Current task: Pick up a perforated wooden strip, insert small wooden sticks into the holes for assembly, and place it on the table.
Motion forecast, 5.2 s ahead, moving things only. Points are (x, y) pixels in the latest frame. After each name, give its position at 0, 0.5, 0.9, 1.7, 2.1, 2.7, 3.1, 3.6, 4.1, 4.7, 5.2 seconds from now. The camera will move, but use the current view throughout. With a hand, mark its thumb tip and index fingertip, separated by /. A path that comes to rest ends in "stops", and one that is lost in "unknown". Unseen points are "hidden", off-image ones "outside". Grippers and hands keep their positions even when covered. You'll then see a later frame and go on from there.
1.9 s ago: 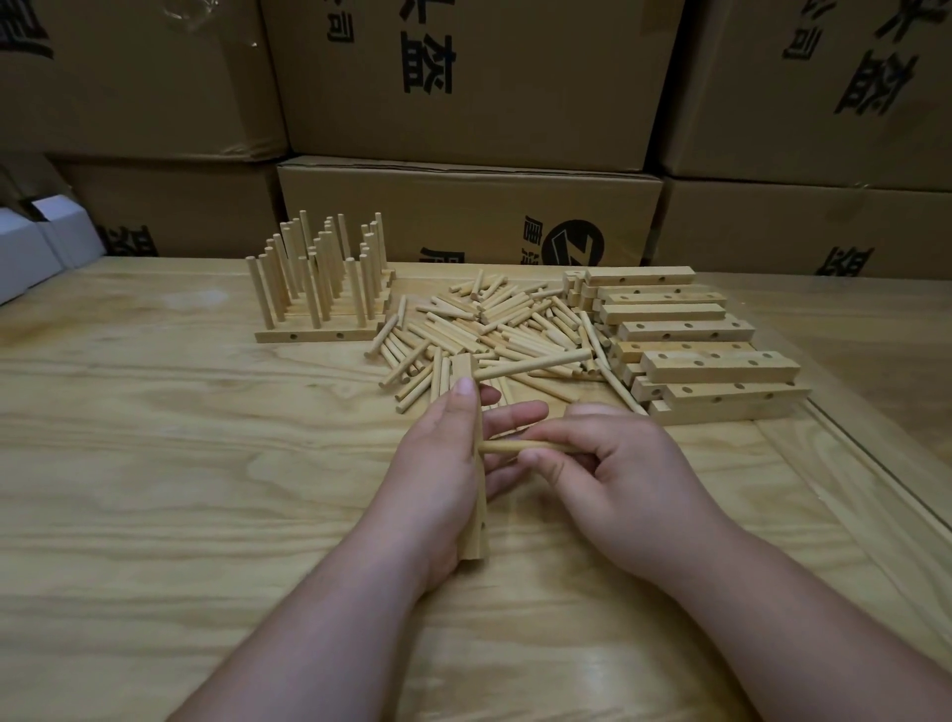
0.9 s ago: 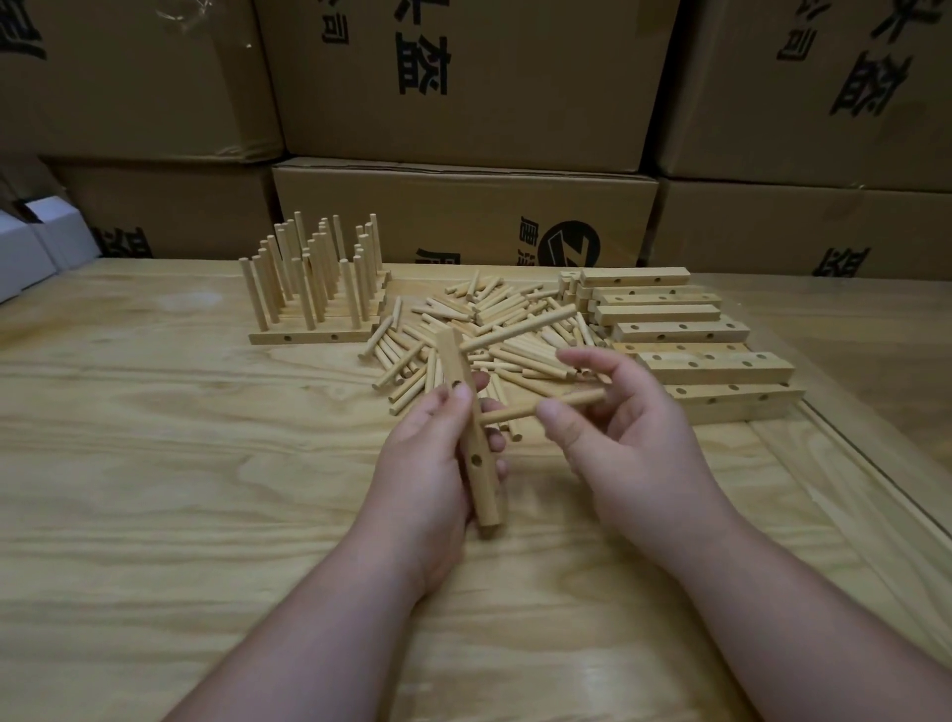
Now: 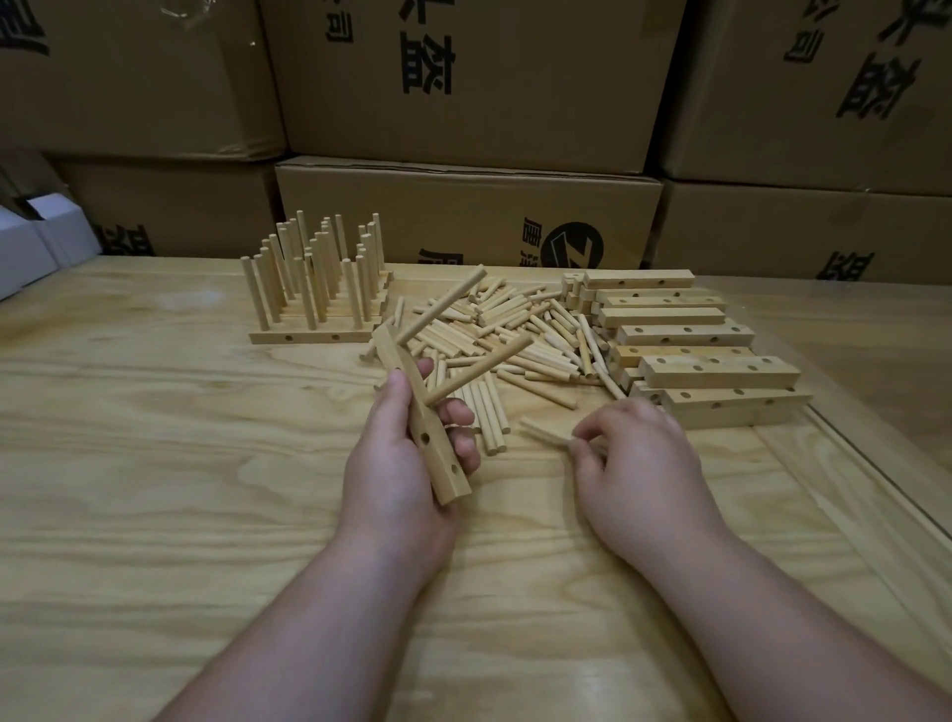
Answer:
perforated wooden strip: (421, 414) (424, 408) (426, 408) (438, 404) (443, 373) (446, 370) (430, 368) (439, 369) (433, 370) (457, 390) (456, 392)
small wooden stick: (479, 369) (490, 372) (491, 380) (508, 397) (521, 409) (523, 410) (514, 402) (518, 406) (512, 396) (535, 412) (537, 411)
small wooden stick: (553, 436) (517, 454) (515, 467) (507, 476) (511, 479) (513, 481) (511, 480) (520, 481) (528, 466) (546, 486) (547, 486)
left hand: (401, 366)/(436, 361) (404, 360)/(439, 346) (409, 360)/(442, 349) (425, 366)/(463, 364) (441, 366)/(475, 366) (444, 368)/(459, 357) (425, 364)/(450, 358) (428, 368)/(450, 358) (435, 371)/(448, 363) (482, 389)/(499, 376) (484, 389)/(501, 378)
right hand: (574, 433)/(571, 433) (526, 461)/(522, 457) (521, 473)/(518, 475) (499, 481)/(486, 475) (496, 474)/(493, 496) (497, 469)/(490, 497) (492, 471)/(483, 489) (497, 469)/(489, 488) (573, 394)/(566, 386) (575, 401)/(559, 398) (575, 400)/(559, 396)

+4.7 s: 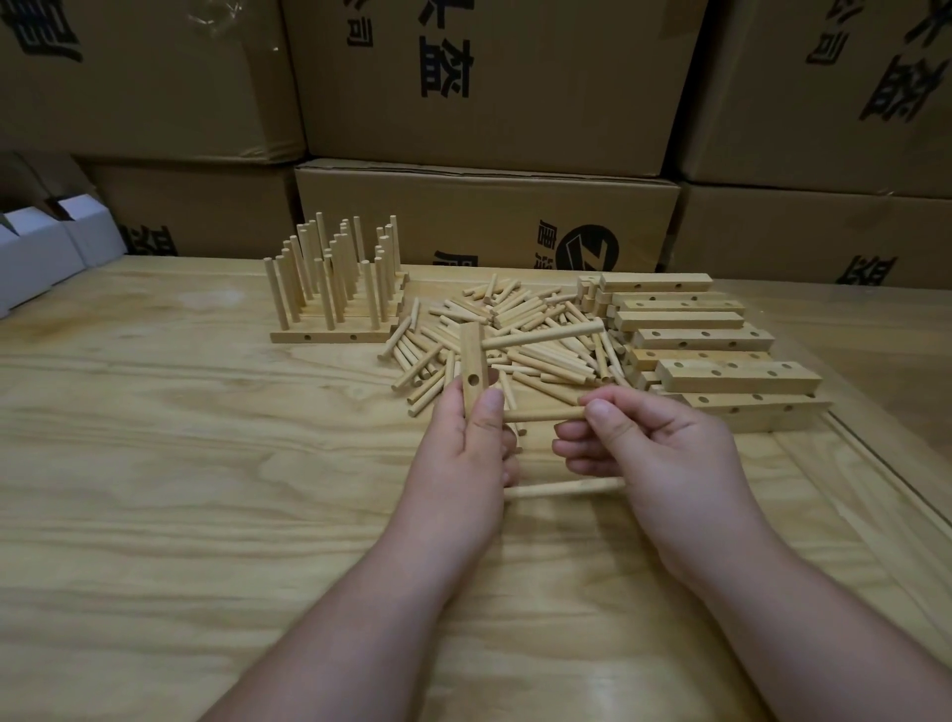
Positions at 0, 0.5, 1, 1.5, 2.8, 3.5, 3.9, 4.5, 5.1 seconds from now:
perforated wooden strip: (476, 392) (475, 393) (473, 390) (481, 420) hidden hidden hidden (336, 343) (336, 343)
small wooden stick: (553, 414) (555, 413) (553, 413) (543, 404) hidden hidden hidden (333, 299) (333, 299)
small wooden stick: (564, 488) (565, 488) (563, 486) (564, 477) hidden hidden hidden (380, 299) (380, 299)
left hand: (501, 390)/(517, 378) (503, 390)/(519, 380) (497, 389)/(517, 373) (467, 380)/(500, 365) unknown
right hand: (594, 404)/(577, 401) (594, 403)/(579, 398) (593, 404)/(575, 399) (591, 387)/(573, 366) unknown

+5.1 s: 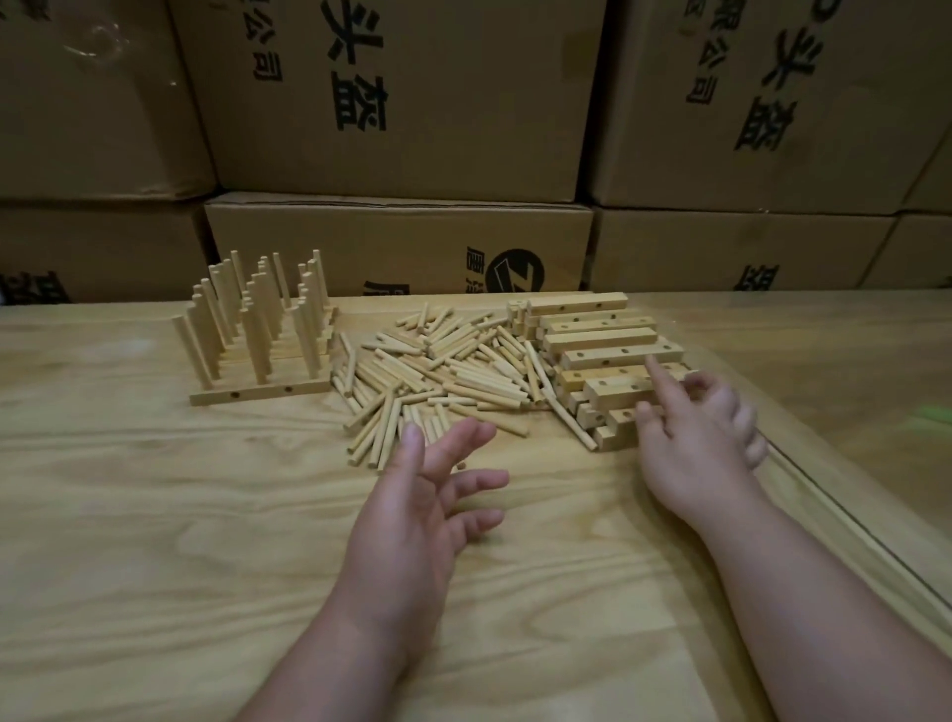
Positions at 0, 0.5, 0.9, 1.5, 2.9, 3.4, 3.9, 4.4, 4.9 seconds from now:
perforated wooden strip: (643, 387) (627, 364) (466, 471) (383, 485) (415, 498) (424, 510) (427, 511) (431, 514) (433, 518)
small wooden stick: hidden hidden hidden hidden (510, 447) (511, 449) (519, 430) (494, 399) (485, 406)
small wooden stick: hidden hidden hidden hidden (506, 450) (506, 454) (488, 419) (471, 428) (476, 477)
left hand: (412, 430)/(485, 423) (459, 458)/(466, 428) (418, 424)/(444, 417) (339, 431)/(364, 425) (371, 416)/(425, 415) (380, 424)/(436, 419) (386, 423)/(443, 420) (399, 414)/(450, 423) (410, 421)/(461, 426)
right hand: (642, 406)/(645, 358) (631, 385)/(616, 366) (498, 441)/(477, 411) (458, 500)/(438, 462) (509, 458)/(517, 441) (513, 457)/(520, 447) (533, 437)/(531, 437) (508, 435)/(485, 428) (497, 444)/(476, 445)

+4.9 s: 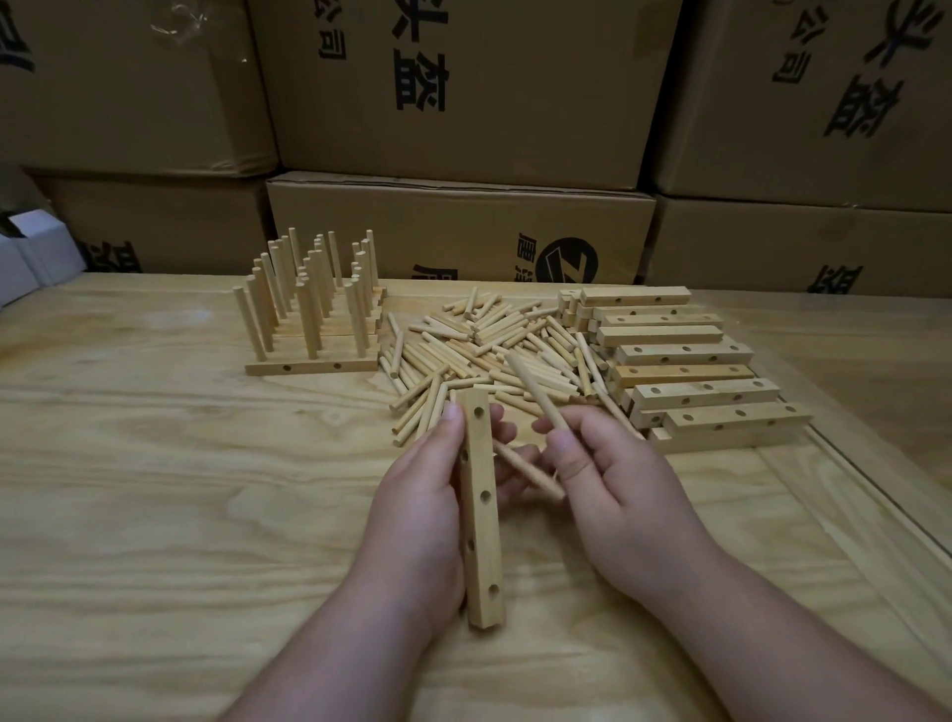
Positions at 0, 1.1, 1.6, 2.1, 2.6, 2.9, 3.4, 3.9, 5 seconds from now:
perforated wooden strip: (480, 508) (480, 529) (486, 540) (489, 544) (496, 548) (499, 550) (481, 515) (473, 514) (454, 508)
small wooden stick: (540, 396) (532, 427) (539, 435) (540, 439) (544, 439) (547, 442) (479, 402) (510, 405) (498, 401)
small wooden stick: (527, 469) hidden hidden hidden hidden hidden (502, 484) (521, 474) (514, 482)
left hand: (462, 406)/(514, 415) (446, 397)/(510, 442) (456, 405)/(510, 457) (456, 408)/(514, 460) (461, 413)/(511, 461) (472, 419)/(514, 461) (431, 402)/(497, 429) (426, 391)/(499, 426) (407, 403)/(479, 408)
right hand: (551, 437)/(528, 436) (537, 433)/(519, 415) (530, 443)/(514, 425) (528, 440)/(517, 437) (523, 430)/(531, 445) (526, 423)/(541, 439) (575, 376)/(544, 430) (546, 453)/(531, 464) (496, 485)/(483, 483)

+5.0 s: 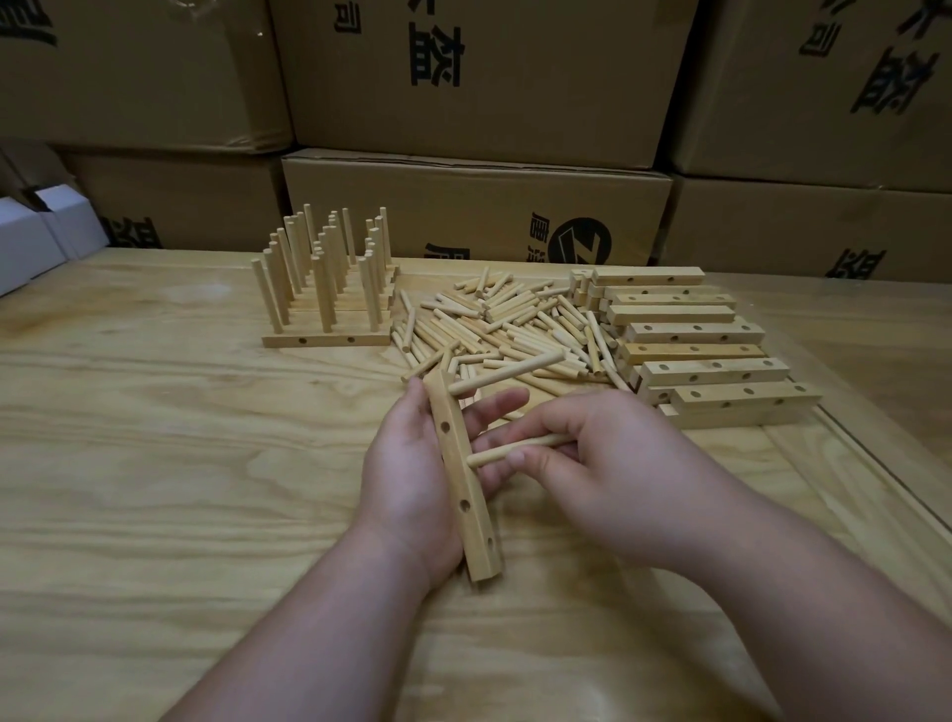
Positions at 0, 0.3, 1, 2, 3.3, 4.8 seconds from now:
perforated wooden strip: (463, 473) (470, 455) (453, 411) (439, 408) (440, 403) hidden
small wooden stick: (507, 372) (526, 360) (453, 310) (449, 308) (431, 301) hidden
small wooden stick: (521, 448) (536, 432) (481, 371) (477, 365) (481, 347) hidden
small wooden stick: hidden hidden (526, 423) (530, 443) (535, 396) hidden
left hand: (419, 372)/(488, 378) (454, 389)/(505, 375) (433, 382)/(477, 375) (415, 379)/(459, 368) (412, 374)/(453, 357) unknown
right hand: (504, 450)/(491, 449) (521, 429)/(515, 439) (554, 448)/(542, 434) (536, 444)/(532, 433) (494, 450)/(499, 451) unknown

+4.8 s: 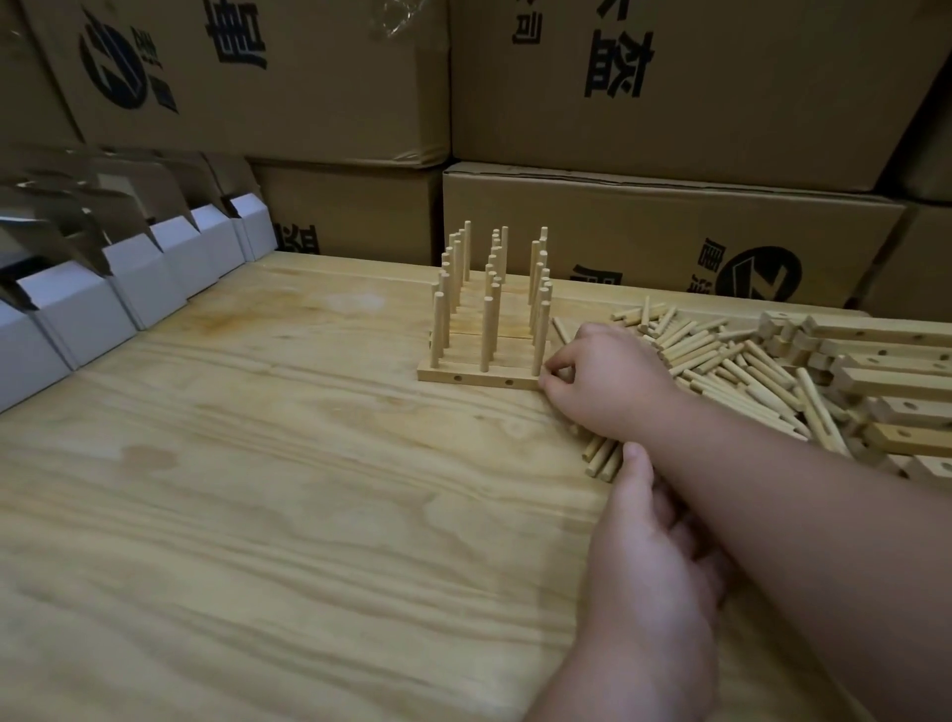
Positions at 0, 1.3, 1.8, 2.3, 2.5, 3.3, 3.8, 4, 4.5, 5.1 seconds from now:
perforated wooden strip: outside outside outside outside outside (799, 525) (686, 549) (693, 553) (706, 552) (725, 573)
small wooden stick: hidden hidden (946, 521) (946, 521) (946, 521) (946, 521) (946, 521) (909, 503) (896, 505) (949, 488)

